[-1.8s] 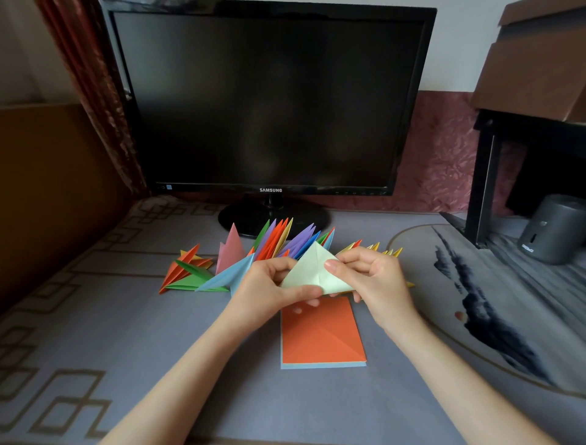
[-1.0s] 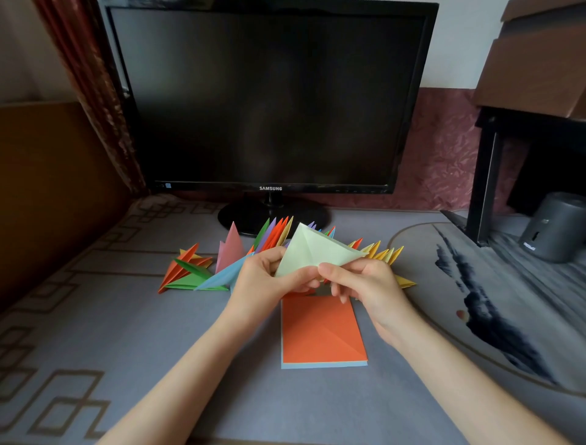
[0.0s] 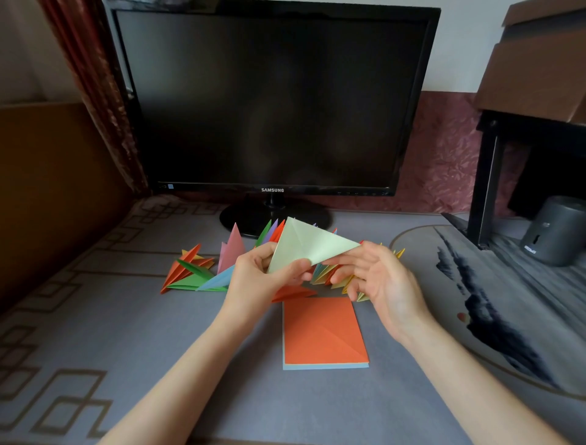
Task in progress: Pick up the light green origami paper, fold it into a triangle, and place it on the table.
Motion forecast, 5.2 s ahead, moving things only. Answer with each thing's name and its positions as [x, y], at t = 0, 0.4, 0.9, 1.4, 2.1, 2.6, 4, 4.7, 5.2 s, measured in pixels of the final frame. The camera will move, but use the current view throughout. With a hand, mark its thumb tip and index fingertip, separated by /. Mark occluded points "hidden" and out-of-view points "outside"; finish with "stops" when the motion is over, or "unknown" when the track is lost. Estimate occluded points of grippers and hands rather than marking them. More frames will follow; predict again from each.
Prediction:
light green origami paper: [306, 244] [316, 250] [329, 243] [339, 237] [349, 232] [309, 275] [322, 274] [323, 280] [326, 279]
left hand: [309, 263]/[305, 253] [317, 273]/[313, 260] [318, 274]/[305, 270] [312, 277]/[311, 262] [291, 251]/[298, 244] [301, 261]/[300, 254] [308, 263]/[308, 254] [310, 267]/[311, 267] [312, 267]/[313, 266]
right hand: [364, 242]/[329, 253] [325, 265]/[325, 271] [336, 253]/[337, 267] [345, 249]/[342, 255] [357, 243]/[353, 250] [333, 262]/[334, 257] [327, 266]/[326, 253] [325, 265]/[321, 262] [331, 260]/[326, 263]

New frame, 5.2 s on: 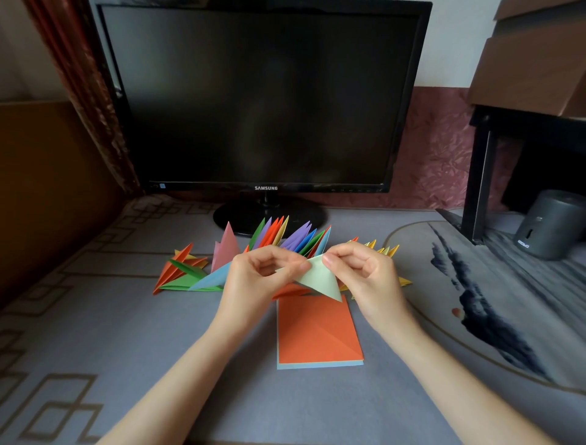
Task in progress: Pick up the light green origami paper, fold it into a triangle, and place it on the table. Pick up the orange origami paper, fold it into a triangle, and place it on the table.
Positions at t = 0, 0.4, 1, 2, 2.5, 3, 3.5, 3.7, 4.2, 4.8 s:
light green origami paper: [320, 277] [316, 274] [307, 288] [281, 260] [203, 246] [246, 294] [240, 284] [234, 281] [213, 271] [213, 271]
left hand: [305, 265]/[306, 264] [302, 262]/[303, 261] [309, 261]/[310, 266] [266, 235]/[270, 244] [187, 226]/[191, 231] [245, 279]/[242, 269] [236, 268]/[238, 256] [254, 251]/[255, 242] [284, 290]/[299, 264] [265, 278]/[296, 269]
right hand: [324, 258]/[319, 261] [322, 258]/[318, 260] [310, 272]/[307, 273] [313, 269]/[327, 293] [318, 266]/[325, 289] [312, 273]/[321, 296] [300, 318]/[303, 291] [300, 317]/[304, 291] [313, 300]/[318, 285] [316, 294]/[314, 281]

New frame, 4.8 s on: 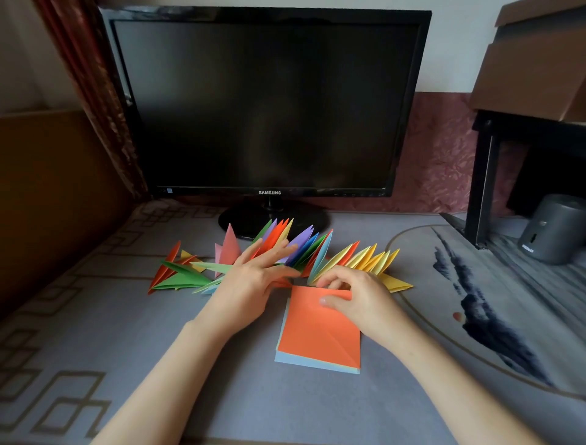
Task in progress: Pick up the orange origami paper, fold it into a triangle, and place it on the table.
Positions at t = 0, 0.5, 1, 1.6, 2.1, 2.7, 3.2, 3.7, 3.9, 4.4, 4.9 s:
orange origami paper: [320, 326] [319, 291] [306, 276] [310, 266] [320, 276] [318, 278] [317, 278] [309, 259] [311, 261] [325, 248] [327, 246]
left hand: [268, 281]/[298, 272] [309, 278]/[305, 240] [292, 265]/[293, 253] [295, 266]/[302, 262] [317, 278]/[318, 272] [309, 274]/[316, 267] [324, 300]/[315, 275] [311, 281]/[302, 273] [316, 283]/[306, 276] [308, 278]/[298, 271] [310, 278]/[296, 270]
right hand: [317, 296]/[316, 284] [329, 264]/[334, 263] [355, 290]/[298, 275] [312, 279]/[308, 273] [320, 273]/[332, 262] [323, 265]/[329, 266] [321, 269]/[328, 268] [315, 283]/[316, 280] [313, 280]/[320, 289] [329, 261]/[326, 266] [332, 259]/[328, 259]

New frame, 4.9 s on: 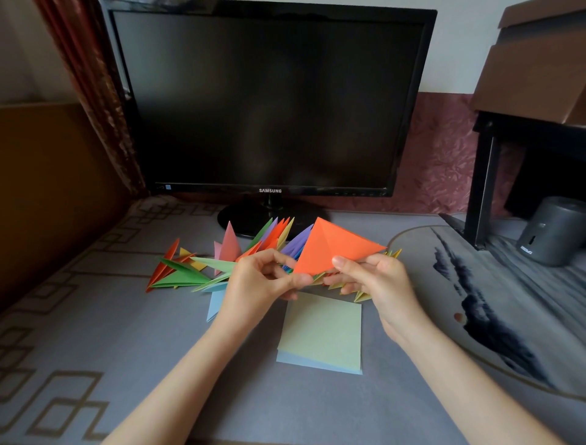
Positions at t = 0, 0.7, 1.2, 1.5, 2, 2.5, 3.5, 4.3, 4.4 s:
orange origami paper: [331, 246] [313, 259] [311, 258] [305, 254] [310, 277] [311, 265] [324, 276] [321, 290] [321, 287]
left hand: [313, 277]/[298, 269] [319, 284]/[314, 268] [319, 282]/[316, 261] [314, 275]/[308, 254] [302, 256]/[302, 257] [294, 262]/[297, 255] [300, 255]/[307, 246] [315, 273]/[313, 273] [312, 270]/[311, 270]
right hand: [334, 259]/[330, 259] [330, 259]/[327, 277] [348, 246]/[339, 260] [358, 239]/[333, 252] [319, 274]/[318, 274] [323, 278]/[316, 271] [331, 262]/[328, 259] [317, 277]/[315, 272] [321, 269]/[317, 268]

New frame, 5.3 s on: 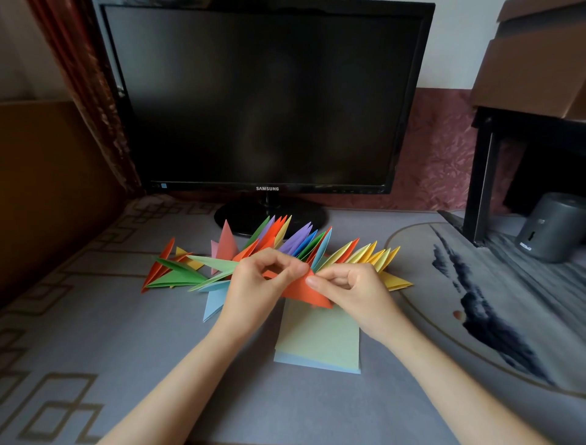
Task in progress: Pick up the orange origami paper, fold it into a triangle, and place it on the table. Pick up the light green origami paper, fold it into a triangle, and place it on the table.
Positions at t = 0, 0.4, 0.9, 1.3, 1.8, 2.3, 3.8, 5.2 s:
orange origami paper: [302, 289] [292, 276] [270, 272] [272, 279] [250, 265] stops
light green origami paper: [320, 331] [320, 331] [320, 331] [320, 331] [326, 331] [324, 303] [312, 274] [342, 232]
left hand: [304, 264]/[304, 268] [287, 252]/[288, 255] [266, 250]/[263, 251] [265, 264]/[264, 252] [301, 269]/[307, 266] [322, 288]/[315, 261] [311, 279]/[311, 266] [300, 268]/[301, 255]
right hand: [307, 279]/[303, 282] [311, 277]/[315, 294] [317, 268]/[325, 299] [308, 288]/[315, 291] [303, 312]/[309, 289] [325, 264]/[336, 264] [322, 268]/[324, 264] [349, 246]/[343, 252]

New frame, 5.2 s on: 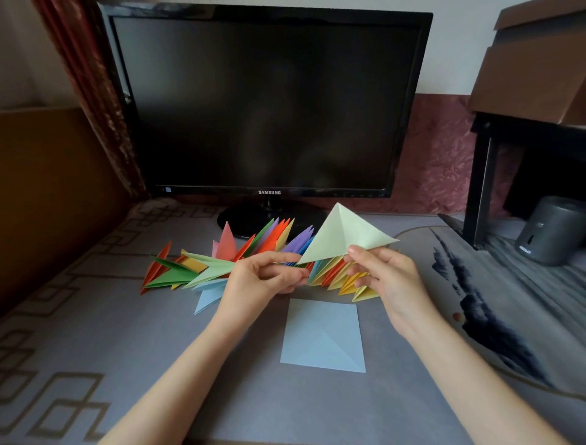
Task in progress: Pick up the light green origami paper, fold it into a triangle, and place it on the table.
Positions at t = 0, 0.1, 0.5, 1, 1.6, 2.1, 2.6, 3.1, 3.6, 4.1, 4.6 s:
light green origami paper: [342, 236] [338, 239] [314, 257] [329, 244] [306, 260] [302, 256] [311, 273] [309, 262] [327, 259] [312, 287] [316, 292]
left hand: [302, 271]/[302, 258] [306, 274]/[305, 251] [315, 280]/[307, 263] [309, 272]/[300, 259] [315, 278]/[312, 252] [311, 272]/[304, 249] [301, 261]/[305, 263] [293, 265]/[298, 262] [312, 280]/[327, 282] [306, 269]/[304, 264] [312, 274]/[313, 274]
right hand: [349, 249]/[344, 255] [345, 253]/[341, 260] [320, 271]/[320, 276] [335, 259]/[334, 267] [341, 255]/[338, 261] [343, 247]/[330, 254] [323, 273]/[322, 277] [338, 265]/[335, 249] [335, 260]/[338, 242] [316, 278]/[314, 267] [318, 275]/[316, 276]

